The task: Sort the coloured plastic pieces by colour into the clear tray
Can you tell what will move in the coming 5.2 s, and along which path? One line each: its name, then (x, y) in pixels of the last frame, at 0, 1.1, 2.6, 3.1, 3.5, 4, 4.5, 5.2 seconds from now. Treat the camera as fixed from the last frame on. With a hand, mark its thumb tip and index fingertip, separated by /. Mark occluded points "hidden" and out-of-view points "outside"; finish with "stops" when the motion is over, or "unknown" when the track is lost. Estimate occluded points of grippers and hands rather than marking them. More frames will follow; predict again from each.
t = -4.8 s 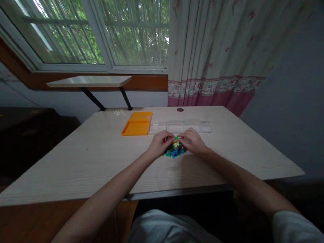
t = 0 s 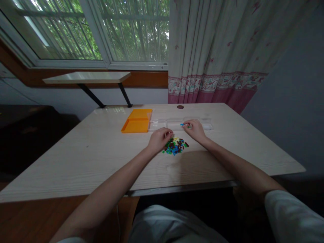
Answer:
dark brown plastic brick: hidden (185, 141) (178, 135) (178, 134) (160, 123) (160, 125) stops
left hand: (171, 134)/(172, 134) (173, 138)/(174, 138) (176, 138)/(176, 135) (176, 137)/(177, 135) (160, 125)/(159, 124) (161, 131)/(161, 131) (162, 144)/(162, 145) (169, 142)/(170, 143)
right hand: (184, 126)/(184, 125) (186, 147)/(187, 144) (180, 137)/(180, 135) (181, 137)/(180, 135) (182, 135)/(180, 135) (182, 137)/(180, 137) (179, 141)/(178, 140) (178, 141)/(178, 141)

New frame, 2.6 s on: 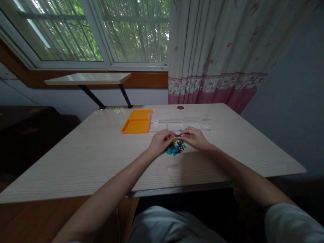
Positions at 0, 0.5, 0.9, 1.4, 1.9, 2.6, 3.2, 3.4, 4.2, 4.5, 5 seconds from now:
dark brown plastic brick: (178, 136) (178, 135) (161, 124) (160, 126) stops
pale yellow plastic piece: hidden hidden hidden hidden hidden (176, 140) (177, 138) (177, 138) (169, 132) (145, 125) (144, 126)
left hand: (176, 138)/(176, 136) (176, 138)/(177, 136) (160, 126)/(159, 125) (162, 131)/(162, 132) (162, 144)/(162, 145) (169, 142)/(170, 143) (176, 140)/(175, 139) (176, 140)/(175, 139) (168, 133)/(168, 132) (144, 124)/(141, 124) (144, 123)/(144, 123)
right hand: (180, 138)/(180, 136) (181, 137)/(180, 136) (182, 136)/(180, 135) (182, 137)/(180, 138) (179, 142)/(178, 141) (178, 141)/(178, 142) (178, 138)/(178, 139) (178, 139)/(177, 139) (182, 138)/(180, 139) (184, 139)/(182, 140) (187, 141)/(185, 141)

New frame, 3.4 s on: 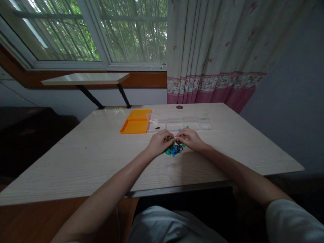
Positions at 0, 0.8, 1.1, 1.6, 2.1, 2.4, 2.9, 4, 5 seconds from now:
pale yellow plastic piece: (175, 138) (167, 132) (144, 125) (142, 126) stops
pale yellow plastic piece: hidden hidden hidden hidden hidden (176, 138) (175, 138) (140, 120) (136, 127)
left hand: (175, 140)/(174, 139) (167, 133)/(166, 132) (142, 124)/(139, 124) (143, 123)/(142, 123) (171, 141)/(172, 140) (173, 141)/(173, 140) (173, 140)/(173, 140) (141, 121)/(138, 122) (175, 142)/(174, 140)
right hand: (177, 138)/(176, 138) (181, 137)/(179, 138) (183, 139)/(181, 140) (186, 140)/(184, 141) (182, 140)/(182, 141) (178, 139)/(177, 140) (178, 140)/(177, 140) (179, 149)/(178, 149) (179, 141)/(179, 140)

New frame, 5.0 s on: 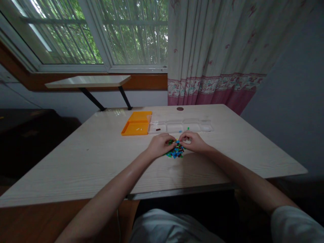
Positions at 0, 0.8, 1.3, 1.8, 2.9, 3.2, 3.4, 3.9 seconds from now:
light blue plastic brick: (178, 142) (181, 133) (183, 131) (180, 125) (179, 128) stops
left hand: (176, 144)/(175, 142) (168, 138)/(171, 137) (166, 141)/(168, 141) (166, 139)/(167, 140) (174, 138)/(175, 140) (173, 137)/(174, 139) (167, 140)/(167, 141) (165, 146)/(167, 148)
right hand: (180, 143)/(180, 142) (183, 136)/(182, 134) (185, 133)/(185, 130) (182, 127)/(181, 126) (176, 139)/(176, 139) (177, 138)/(177, 138) (185, 131)/(185, 131) (190, 128)/(188, 129)

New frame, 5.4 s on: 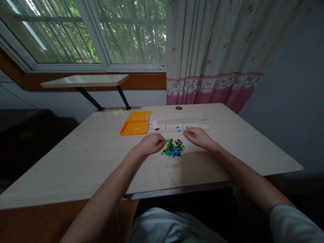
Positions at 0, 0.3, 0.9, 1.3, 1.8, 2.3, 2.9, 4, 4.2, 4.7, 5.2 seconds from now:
yellow plastic piece: hidden hidden (173, 140) (185, 128) (185, 127) (188, 126) (207, 123) (204, 127) stops
small green plastic piece: hidden hidden hidden hidden hidden hidden hidden (175, 140) (180, 133) (188, 126) (192, 125)
left hand: (163, 144)/(165, 145) (163, 144)/(166, 145) (173, 144)/(172, 144) (164, 139)/(166, 139) (166, 141)/(167, 142) (166, 142)/(167, 142) (166, 140)/(167, 141) (175, 140)/(174, 143) (167, 138)/(168, 139) (166, 141)/(166, 141) (166, 141)/(167, 142)
right hand: (186, 134)/(183, 135) (185, 135)/(182, 135) (176, 144)/(175, 143) (187, 130)/(184, 129) (187, 129)/(185, 128) (191, 128)/(189, 128) (207, 124)/(207, 124) (177, 143)/(175, 141) (182, 136)/(181, 134) (190, 129)/(188, 127) (193, 126)/(193, 125)

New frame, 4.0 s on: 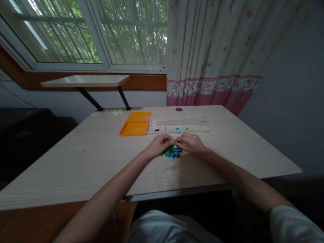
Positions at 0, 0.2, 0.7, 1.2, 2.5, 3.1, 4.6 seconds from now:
small green plastic piece: (175, 142) (180, 134) (188, 128) (192, 126) hidden (189, 132) (189, 132)
small green plastic piece: hidden hidden hidden hidden hidden (174, 142) (193, 125)
left hand: (175, 141)/(174, 144) (167, 139)/(168, 140) (165, 142)/(166, 142) (165, 143)/(167, 143) (169, 140)/(170, 142) (173, 141)/(173, 143) (166, 143)/(169, 143)
right hand: (177, 144)/(175, 142) (182, 138)/(180, 136) (189, 130)/(188, 128) (193, 128)/(192, 127) (185, 134)/(183, 134) (176, 144)/(175, 142) (194, 127)/(194, 126)

